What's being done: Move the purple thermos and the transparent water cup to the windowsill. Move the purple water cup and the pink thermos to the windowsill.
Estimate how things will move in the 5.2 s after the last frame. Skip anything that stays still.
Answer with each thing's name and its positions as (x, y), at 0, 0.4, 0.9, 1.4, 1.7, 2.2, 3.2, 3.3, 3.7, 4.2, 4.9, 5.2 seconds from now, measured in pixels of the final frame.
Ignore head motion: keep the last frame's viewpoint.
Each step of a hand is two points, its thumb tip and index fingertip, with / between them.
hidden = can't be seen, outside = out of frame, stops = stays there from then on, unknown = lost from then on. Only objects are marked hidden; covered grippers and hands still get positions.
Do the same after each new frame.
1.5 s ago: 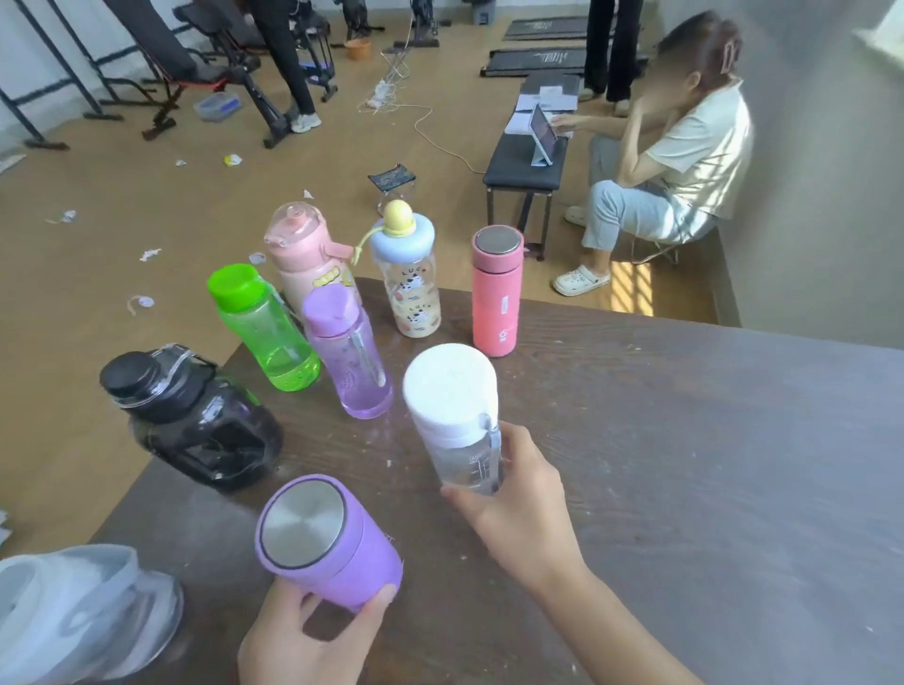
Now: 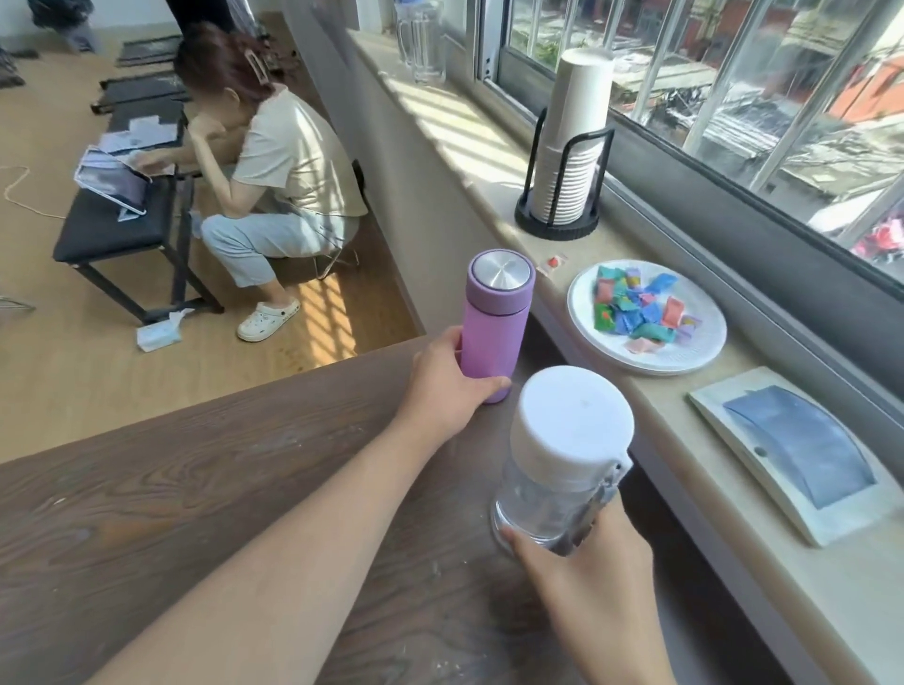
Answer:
translucent purple water bottle: outside outside outside outside outside outside (59, 595) (215, 598) outside (723, 667) outside outside
pink thermos with steel top: outside outside outside outside outside outside (223, 678) outside outside outside outside outside
left hand: (512, 378)/(483, 340) (510, 391)/(478, 337) (303, 491)/(293, 450) outside outside outside (198, 656)/(149, 604) (318, 682)/(273, 611) outside outside/(658, 666) outside/(552, 635) outside
right hand: (492, 522)/(554, 465) (504, 541)/(560, 518) (525, 570)/(539, 565) outside outside outside outside outside outside outside outside outside

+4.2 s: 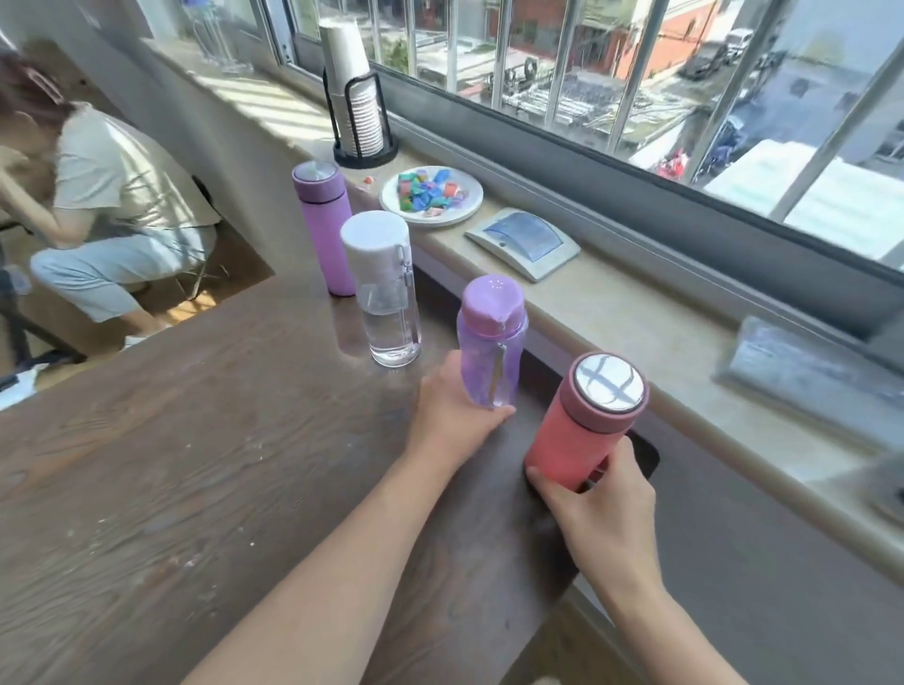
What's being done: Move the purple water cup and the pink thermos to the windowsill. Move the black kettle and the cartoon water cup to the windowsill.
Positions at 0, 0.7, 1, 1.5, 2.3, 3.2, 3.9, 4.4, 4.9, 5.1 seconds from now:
translucent purple water bottle: (490, 342) (498, 359) stops
pink thermos with steel top: (585, 422) (559, 435) stops
black kettle bottle: hidden hidden hidden hidden hidden hidden outside (158, 302) (226, 262) (232, 261)
cartoon cup with blue and yellow lid: outside outside outside outside outside outside outside (283, 349) (301, 342) (301, 345)
left hand: (512, 408)/(477, 380) (433, 434)/(416, 393) (254, 492)/(257, 474) outside outside unknown
right hand: (533, 469)/(569, 442) (538, 513)/(563, 507) (375, 543)/(375, 524) outside outside outside outside (239, 415)/(271, 373) (263, 391)/(299, 350) (260, 394)/(295, 349)

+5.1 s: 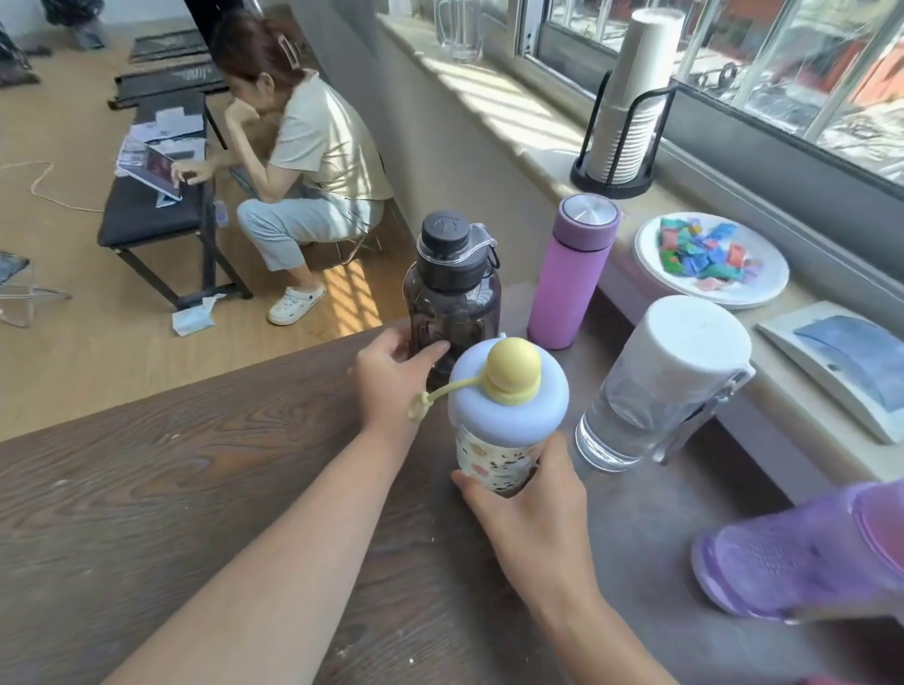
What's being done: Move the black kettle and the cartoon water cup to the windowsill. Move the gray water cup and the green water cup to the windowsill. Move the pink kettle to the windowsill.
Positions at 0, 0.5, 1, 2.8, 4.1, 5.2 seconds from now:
clear cup with gray lid and handle: hidden hidden hidden outside (553, 568) (600, 605)
left hand: (446, 344)/(435, 338) (406, 413)/(390, 380) outside outside outside/(551, 581) (346, 666)/(344, 618)
right hand: (460, 480)/(506, 430) (486, 531)/(522, 478) (184, 643)/(192, 614) outside outside outside

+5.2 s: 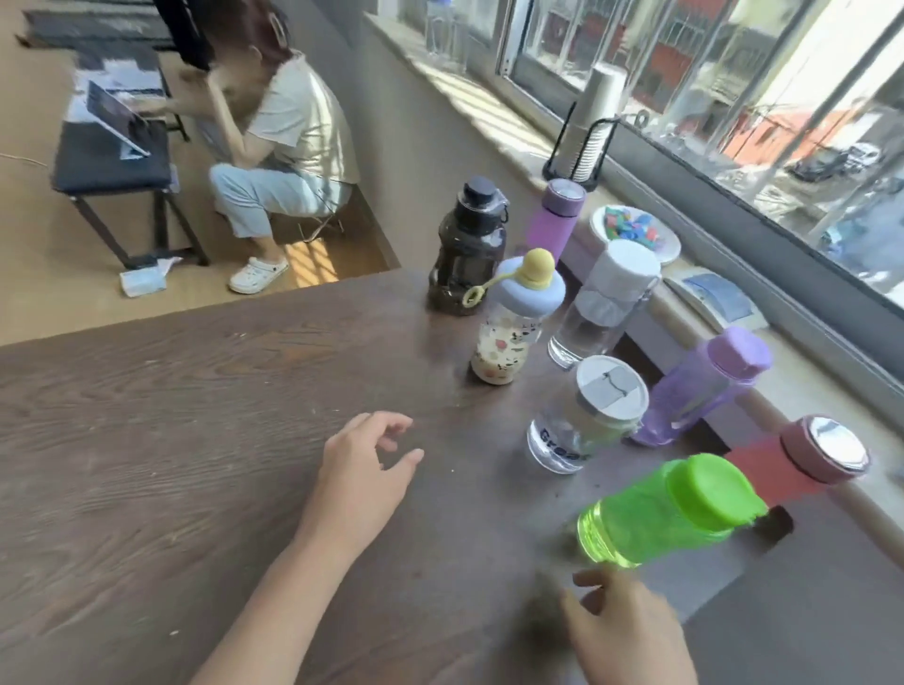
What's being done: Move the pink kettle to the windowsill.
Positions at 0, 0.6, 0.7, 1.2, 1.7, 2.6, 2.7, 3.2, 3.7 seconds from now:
pink kettle with clear cap: outside outside outside outside outside (251, 264) (293, 262) (354, 254) (358, 258)
left hand: (416, 454)/(412, 428) outside outside outside outside (264, 353)/(245, 312) (300, 341)/(286, 303) (346, 325)/(341, 283) (351, 323)/(343, 287)
right hand: (548, 578)/(563, 568) (17, 529)/(31, 514) outside outside outside (273, 338)/(289, 302) (308, 332)/(322, 297) (362, 320)/(372, 290) (364, 321)/(374, 285)

